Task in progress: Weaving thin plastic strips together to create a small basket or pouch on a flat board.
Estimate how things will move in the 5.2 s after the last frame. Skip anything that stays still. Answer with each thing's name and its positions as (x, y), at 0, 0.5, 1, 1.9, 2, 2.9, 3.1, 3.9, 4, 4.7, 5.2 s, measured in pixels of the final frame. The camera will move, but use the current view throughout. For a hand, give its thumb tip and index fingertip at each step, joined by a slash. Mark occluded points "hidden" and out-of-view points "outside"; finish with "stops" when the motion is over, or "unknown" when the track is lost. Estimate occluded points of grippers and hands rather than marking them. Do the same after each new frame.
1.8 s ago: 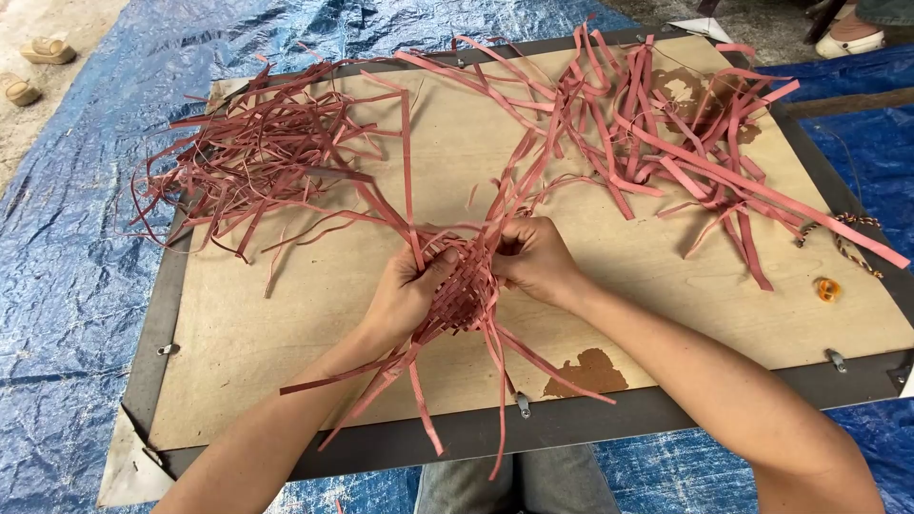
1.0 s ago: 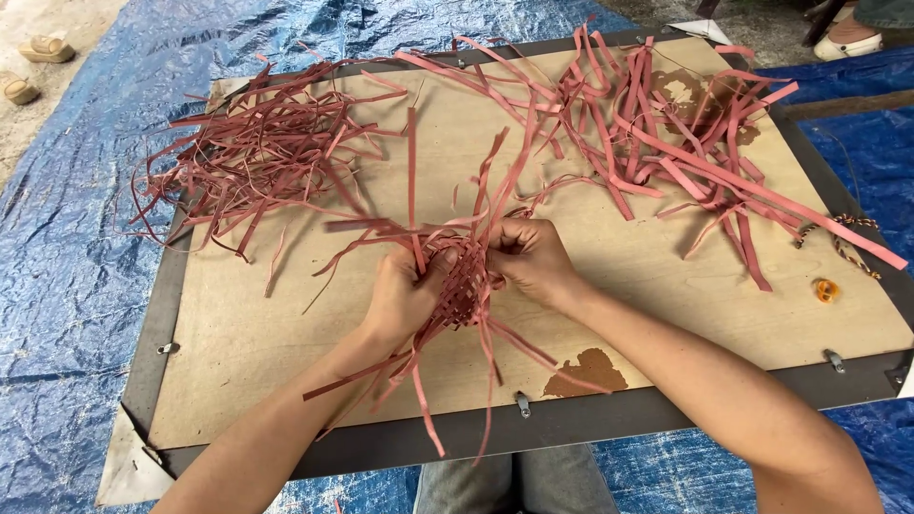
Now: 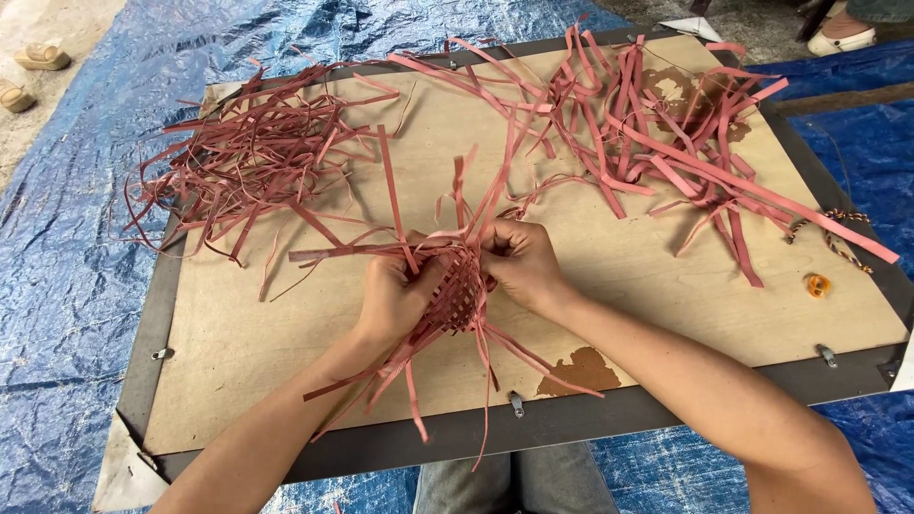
small pink woven basket: (456, 290) (452, 271) (482, 274) (460, 237) (455, 240) (446, 235) (443, 238) (422, 240) (424, 240) (419, 243) (443, 234)
left hand: (442, 265)/(448, 255) (428, 237)/(410, 283) (419, 263)/(437, 243) (464, 285)/(452, 231) (439, 275)/(436, 240) (442, 251)/(459, 239) (434, 247)/(450, 238) (421, 239)/(435, 230) (425, 220)/(429, 230) (428, 239)/(422, 231) (459, 279)/(442, 230)
right hand: (462, 251)/(471, 256) (471, 255)/(467, 240) (492, 257)/(499, 263) (475, 236)/(486, 226) (464, 239)/(473, 224) (470, 232)/(474, 230) (470, 239)/(475, 237) (472, 228)/(473, 238) (470, 228)/(471, 239) (475, 239)/(475, 231) (495, 202)/(504, 206)

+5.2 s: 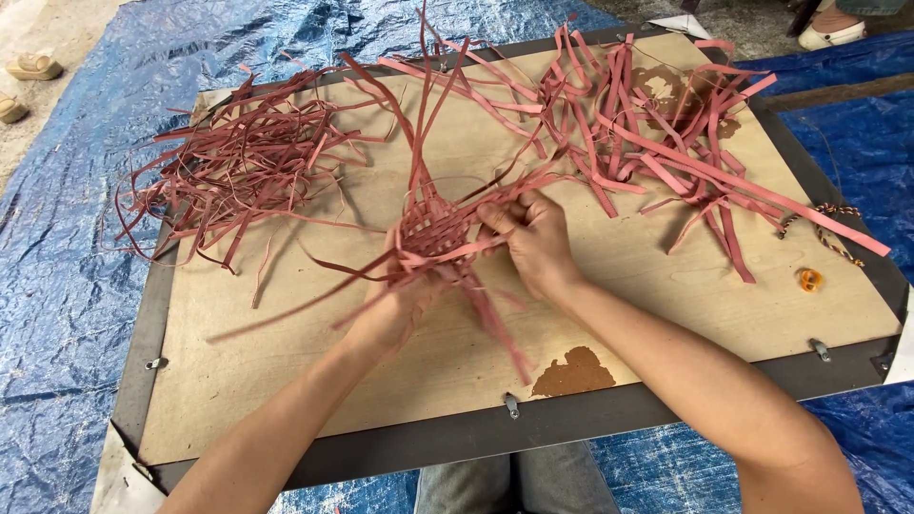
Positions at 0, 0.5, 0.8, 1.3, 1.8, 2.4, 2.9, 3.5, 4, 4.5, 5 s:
small pink woven basket: (434, 237) (462, 280) (449, 296) (445, 305) (442, 308) (442, 313) (442, 318) (446, 317) (446, 320) (453, 319) (454, 319)
left hand: (451, 281)/(433, 234) (427, 260)/(453, 224) (446, 267)/(447, 241) (454, 267)/(445, 256) (453, 261)/(447, 256) (468, 266)/(464, 260) (466, 270)/(459, 269) (458, 277)/(453, 269) (467, 278)/(457, 275) (458, 276)/(456, 284) (463, 275)/(461, 273)
right hand: (485, 205)/(495, 208) (473, 222)/(485, 219) (461, 247)/(475, 236) (457, 255)/(470, 249) (454, 248)/(461, 250) (459, 250)/(463, 253) (458, 262)/(446, 249) (458, 268)/(456, 258) (450, 269)/(459, 260) (449, 268)/(457, 251) (460, 260)/(457, 247)

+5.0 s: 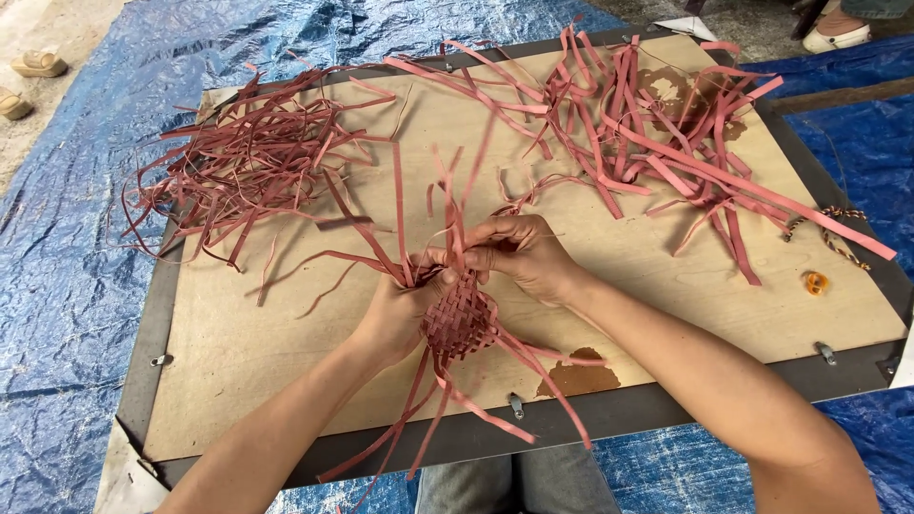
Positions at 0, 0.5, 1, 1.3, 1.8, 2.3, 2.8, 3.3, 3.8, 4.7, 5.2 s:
small pink woven basket: (460, 316) (454, 322) (455, 321) (457, 317) (448, 315) (447, 319) (454, 320) (450, 317) (451, 307) (460, 245) (433, 263)
left hand: (469, 272)/(468, 270) (476, 278)/(462, 277) (472, 269)/(465, 271) (467, 266)/(465, 273) (452, 259)/(453, 267) (454, 264)/(449, 266) (451, 261)/(456, 264) (448, 262)/(424, 244) (445, 238)/(439, 267) (415, 246)/(426, 223) (428, 255)/(450, 242)
right hand: (466, 258)/(463, 244) (468, 269)/(473, 264) (459, 265)/(464, 266) (465, 258)/(468, 253) (469, 258)/(467, 262) (460, 268)/(455, 258) (459, 256)/(459, 246) (461, 263)/(465, 250) (467, 244)/(466, 239) (494, 209)/(505, 212) (467, 235)/(474, 237)

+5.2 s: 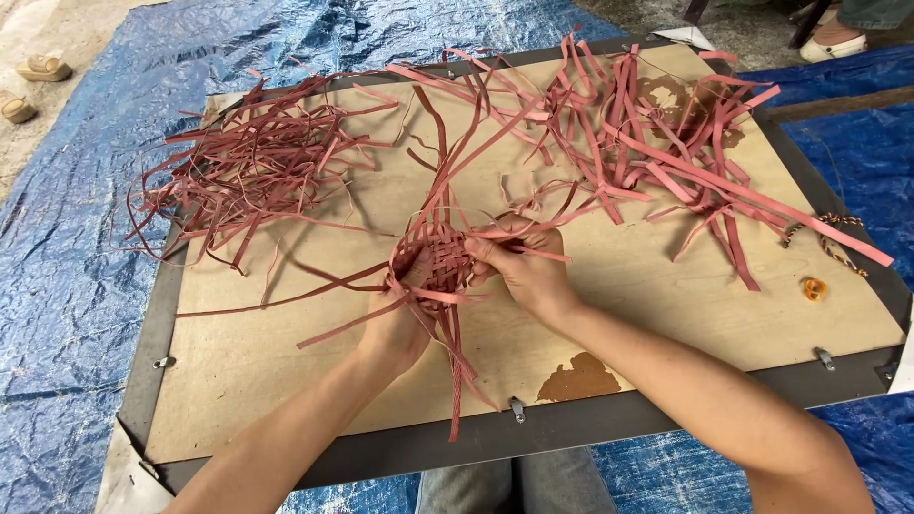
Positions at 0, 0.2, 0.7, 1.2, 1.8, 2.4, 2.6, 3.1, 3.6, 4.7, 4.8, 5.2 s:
small pink woven basket: (434, 266) (430, 266) (418, 264) (425, 274) (440, 278) (441, 277) (441, 279) (452, 276) (463, 294) (453, 324) stops
left hand: (429, 258)/(451, 245) (424, 244)/(434, 244) (423, 249)/(415, 235) (437, 261)/(433, 243) (430, 265)/(442, 262) (433, 257)/(447, 252) (432, 254)/(449, 249) (460, 276)/(433, 217) (410, 283)/(442, 256) (459, 275)/(446, 277) (459, 275)/(450, 270) (454, 266)/(445, 259)
right hand: (467, 239)/(475, 240) (464, 248)/(470, 247) (471, 281)/(458, 250) (580, 180)/(486, 266) (470, 262)/(481, 272) (469, 245)/(473, 224) (466, 247)/(474, 230) (472, 237)/(487, 231) (487, 257)/(489, 244) (461, 269)/(473, 260) (465, 260)/(474, 255) (475, 250)/(478, 242)

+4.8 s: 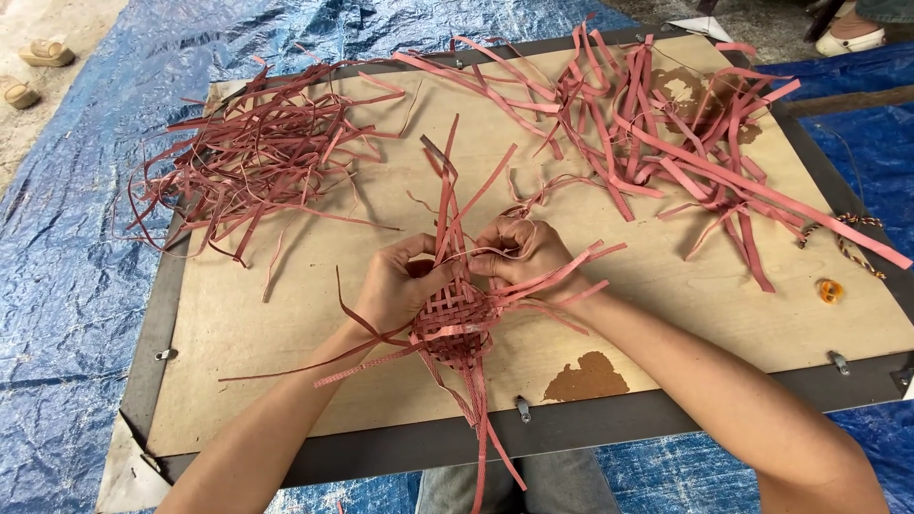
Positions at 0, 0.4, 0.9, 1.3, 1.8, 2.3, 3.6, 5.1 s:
right hand: (470, 257)/(479, 251) (480, 246)/(484, 237) (478, 260)/(477, 251) (469, 263)/(472, 250) (478, 269)/(474, 259) (478, 266)/(473, 260) (474, 275)/(461, 258) (475, 276)/(469, 233)

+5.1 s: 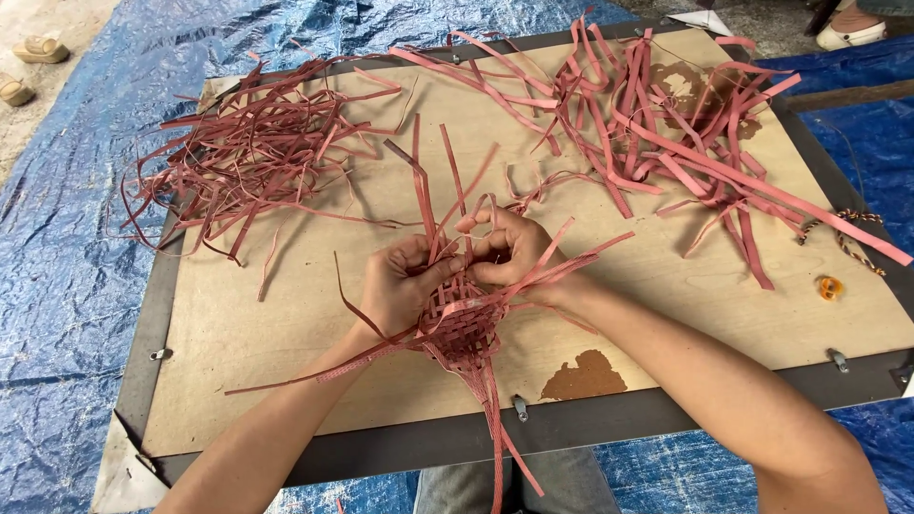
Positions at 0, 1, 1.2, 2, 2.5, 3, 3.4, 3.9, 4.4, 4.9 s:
left hand: (464, 263)/(457, 256) (449, 253)/(447, 251) (452, 254)/(449, 251) (459, 272)/(467, 262) (461, 260)/(453, 266) (459, 263)/(456, 254) (458, 254)/(451, 263) (451, 253)/(440, 274) (454, 252)/(457, 261) (458, 264)/(463, 267)
right hand: (473, 272)/(466, 229) (477, 265)/(467, 263) (478, 266)/(468, 263) (474, 265)/(465, 258) (475, 261)/(468, 256) (477, 261)/(466, 252) (472, 268)/(467, 262) (475, 268)/(461, 258) (470, 259)/(461, 252) (467, 252)/(472, 261)

